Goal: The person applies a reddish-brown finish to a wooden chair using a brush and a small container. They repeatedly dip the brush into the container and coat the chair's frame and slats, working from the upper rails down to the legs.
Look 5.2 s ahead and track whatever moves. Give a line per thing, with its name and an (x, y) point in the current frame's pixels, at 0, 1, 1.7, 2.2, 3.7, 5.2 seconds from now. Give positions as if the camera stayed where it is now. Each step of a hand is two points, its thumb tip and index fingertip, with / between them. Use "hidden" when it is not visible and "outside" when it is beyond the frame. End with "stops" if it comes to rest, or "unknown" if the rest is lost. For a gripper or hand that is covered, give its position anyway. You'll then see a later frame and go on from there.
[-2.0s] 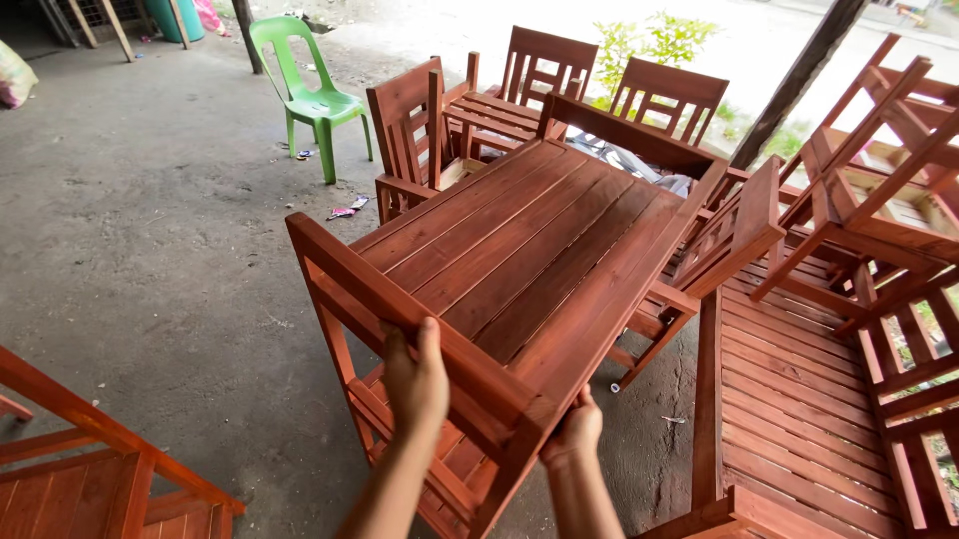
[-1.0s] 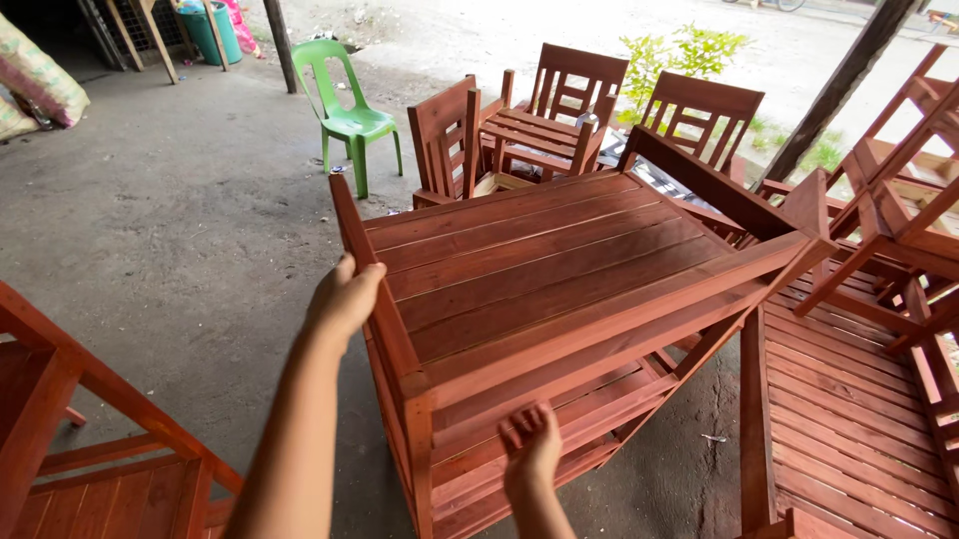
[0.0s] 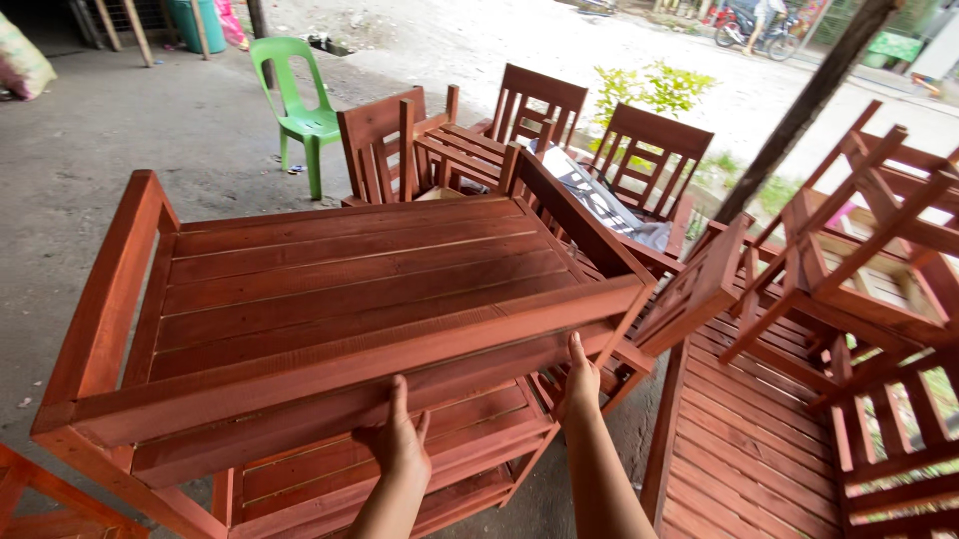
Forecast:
reddish-brown wooden shelf rack: (367, 344) (355, 424) (305, 514) (371, 427) (511, 266) (443, 380)
left hand: (398, 377)/(358, 413) (259, 428)/(283, 426) (224, 415)/(267, 424) (316, 302)/(336, 328) (511, 222)/(506, 217) (207, 438)/(264, 395)
right hand: (577, 329)/(565, 338) (568, 455)/(554, 427) outside (557, 444)/(540, 454) (607, 283)/(608, 287) (277, 481)/(280, 465)

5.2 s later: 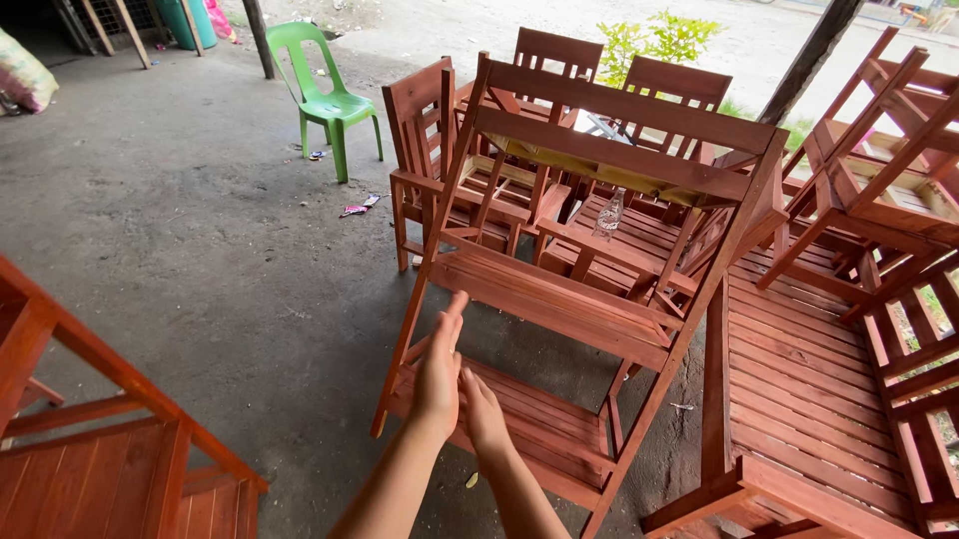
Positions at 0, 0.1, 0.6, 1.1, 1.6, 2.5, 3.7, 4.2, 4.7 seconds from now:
orange-stained plastic cup: hidden hidden hidden hidden outside outside (213, 519) (492, 416) (581, 380)
cloth-wrapped brush with yellow and black handle: hidden hidden hidden hidden outside outside (289, 456) (576, 395) (668, 384)
left hand: (444, 321)/(458, 296) (464, 342)/(468, 309) (418, 401)/(420, 365) (428, 460)/(419, 432) outside/(278, 503) outside (278, 512)/(160, 506) (521, 442)/(463, 386) (598, 412)/(552, 351)
right hand: (468, 368)/(453, 365) (454, 344)/(421, 353) (435, 414)/(419, 375) (441, 445)/(418, 424) outside/(267, 524) outside (342, 425)/(342, 407) (605, 395)/(596, 373) (693, 385)/(684, 380)

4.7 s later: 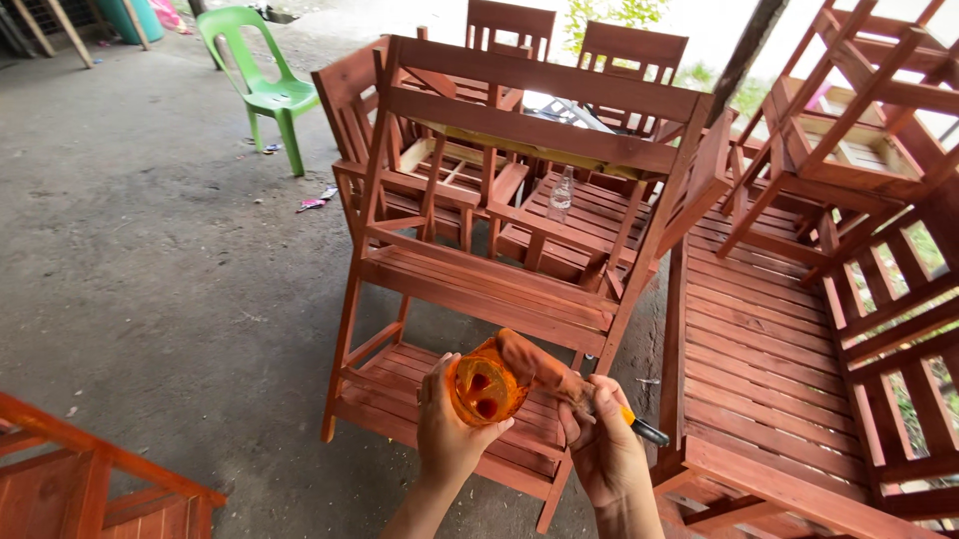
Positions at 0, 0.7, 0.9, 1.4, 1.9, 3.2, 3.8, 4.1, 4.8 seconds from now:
orange-stained plastic cup: (485, 388) (548, 295) (564, 278) (591, 271) (581, 231) (517, 144) (470, 172) (501, 178) (542, 169)
cloth-wrapped brush with yellow and black handle: (574, 388) (574, 295) (591, 285) (622, 257) (600, 236) (664, 135) (515, 105) (640, 127) (623, 123)
left hand: (509, 420)/(454, 357) (554, 330)/(534, 265) (572, 309)/(552, 247) (597, 301)/(582, 241) (582, 263)/(565, 204) (532, 161)/(511, 136) (487, 187)/(464, 165) (517, 193)/(490, 165) (558, 187)/(531, 157)
right hand: (604, 386)/(597, 380) (576, 288)/(575, 292) (591, 281)/(592, 282) (609, 269)/(619, 250) (591, 254)/(587, 232) (667, 137)/(679, 137) (519, 132)/(517, 112) (644, 135)/(652, 129) (621, 146)/(614, 133)

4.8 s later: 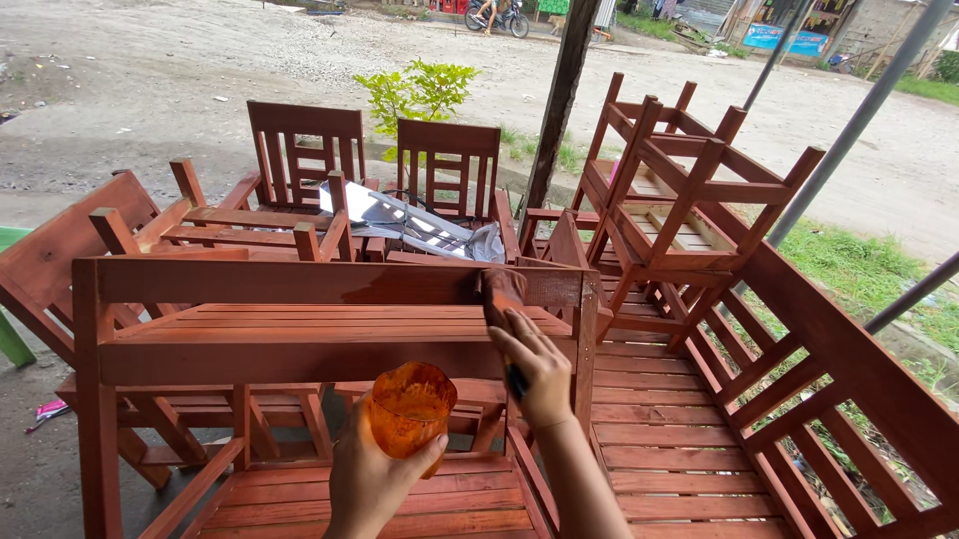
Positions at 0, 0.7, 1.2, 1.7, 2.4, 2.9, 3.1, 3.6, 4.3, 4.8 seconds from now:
orange-stained plastic cup: (411, 412) (437, 409) (484, 414) (491, 424) (452, 433) (348, 431) (240, 441) (130, 455) (208, 429) (220, 401)
cloth-wrapped brush with yellow and black handle: (505, 322) (616, 304) (617, 404) (600, 455) (592, 448) (527, 315) (399, 297) (151, 291) (254, 280) (468, 298)
left hand: (441, 434)/(386, 384) (466, 433)/(410, 383) (513, 438)/(462, 389) (521, 444)/(472, 403) (487, 454)/(433, 410) (379, 466)/(323, 412) (275, 472)/(221, 414) (170, 478)/(97, 428) (236, 456)/(180, 409) (251, 427)/(194, 383)
right hand: (507, 341)/(494, 329) (606, 313)/(614, 297) (610, 414)/(607, 399) (594, 472)/(588, 448) (590, 465)/(584, 450) (517, 329)/(529, 312) (395, 294)/(388, 282) (134, 297)/(139, 282) (237, 273)/(244, 255) (456, 291)/(461, 286)

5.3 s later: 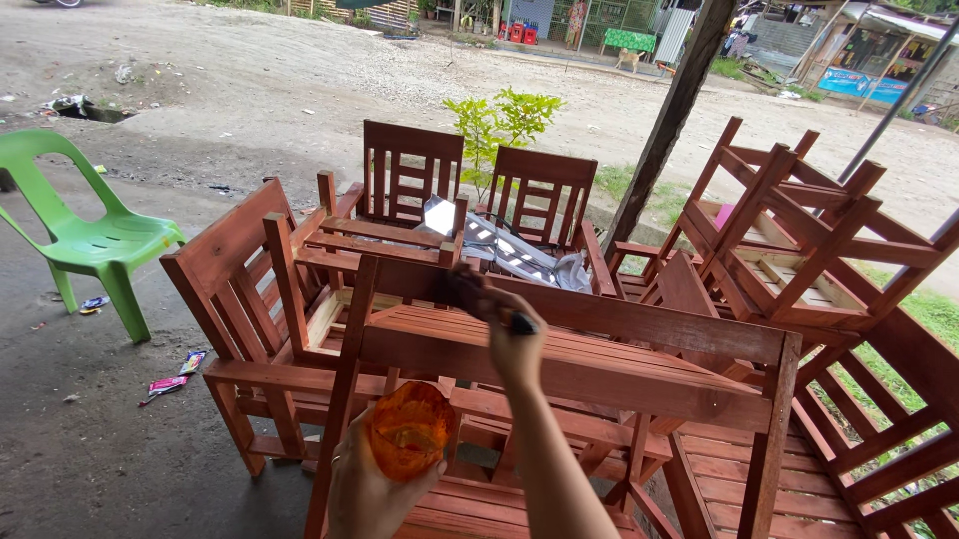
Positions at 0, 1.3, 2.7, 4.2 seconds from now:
orange-stained plastic cup: (409, 431) (526, 448) (423, 383) (334, 387)
cloth-wrapped brush with yellow and black handle: (490, 301) (744, 364) (470, 383) (405, 293)
left hand: (439, 459)/(376, 403) (553, 481)/(503, 417) (445, 425)/(403, 351) (361, 413)/(306, 362)
right hand: (478, 286)/(476, 274) (734, 371)/(735, 355) (456, 395)/(450, 377) (398, 305)/(399, 292)

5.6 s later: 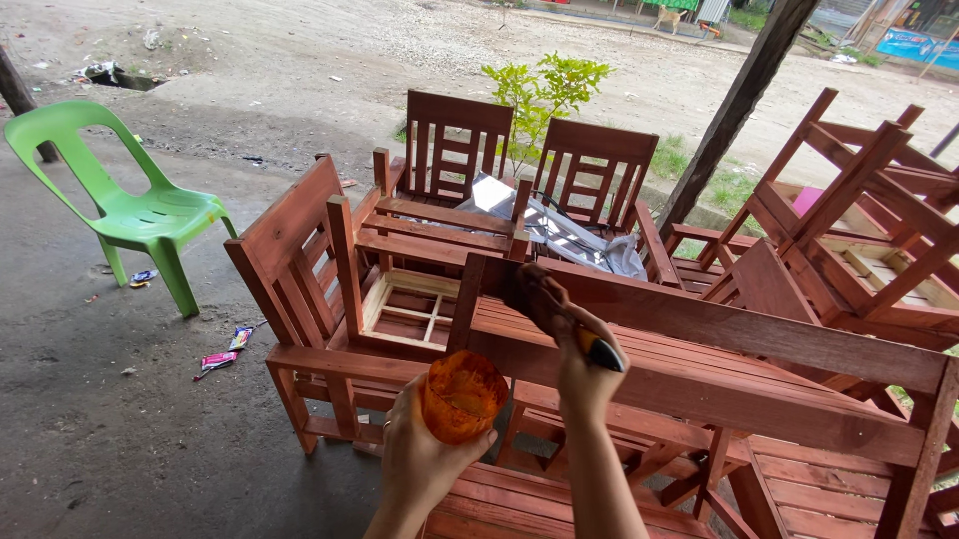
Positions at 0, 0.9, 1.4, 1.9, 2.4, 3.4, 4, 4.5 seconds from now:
orange-stained plastic cup: (462, 397) (464, 410) (524, 424) (478, 434) (615, 451) (673, 481) (632, 490) (435, 462)
cloth-wrapped brush with yellow and black handle: (560, 314) (585, 308) (930, 389) (566, 340) (813, 371) (812, 393) (858, 403) (519, 314)
left hand: (490, 430)/(431, 371) (494, 440)/(435, 378) (556, 458)/(505, 400) (512, 465)/(455, 409) (647, 492)/(595, 420) (708, 521)/(648, 441) (664, 533)/(600, 447) (472, 489)/(404, 427)
right hand: (561, 320)/(565, 311) (577, 307)/(578, 296) (912, 374)/(913, 373) (558, 358)/(555, 336) (807, 370)/(815, 361) (799, 404)/(786, 388) (842, 414)/(850, 397) (496, 322)/(497, 296)

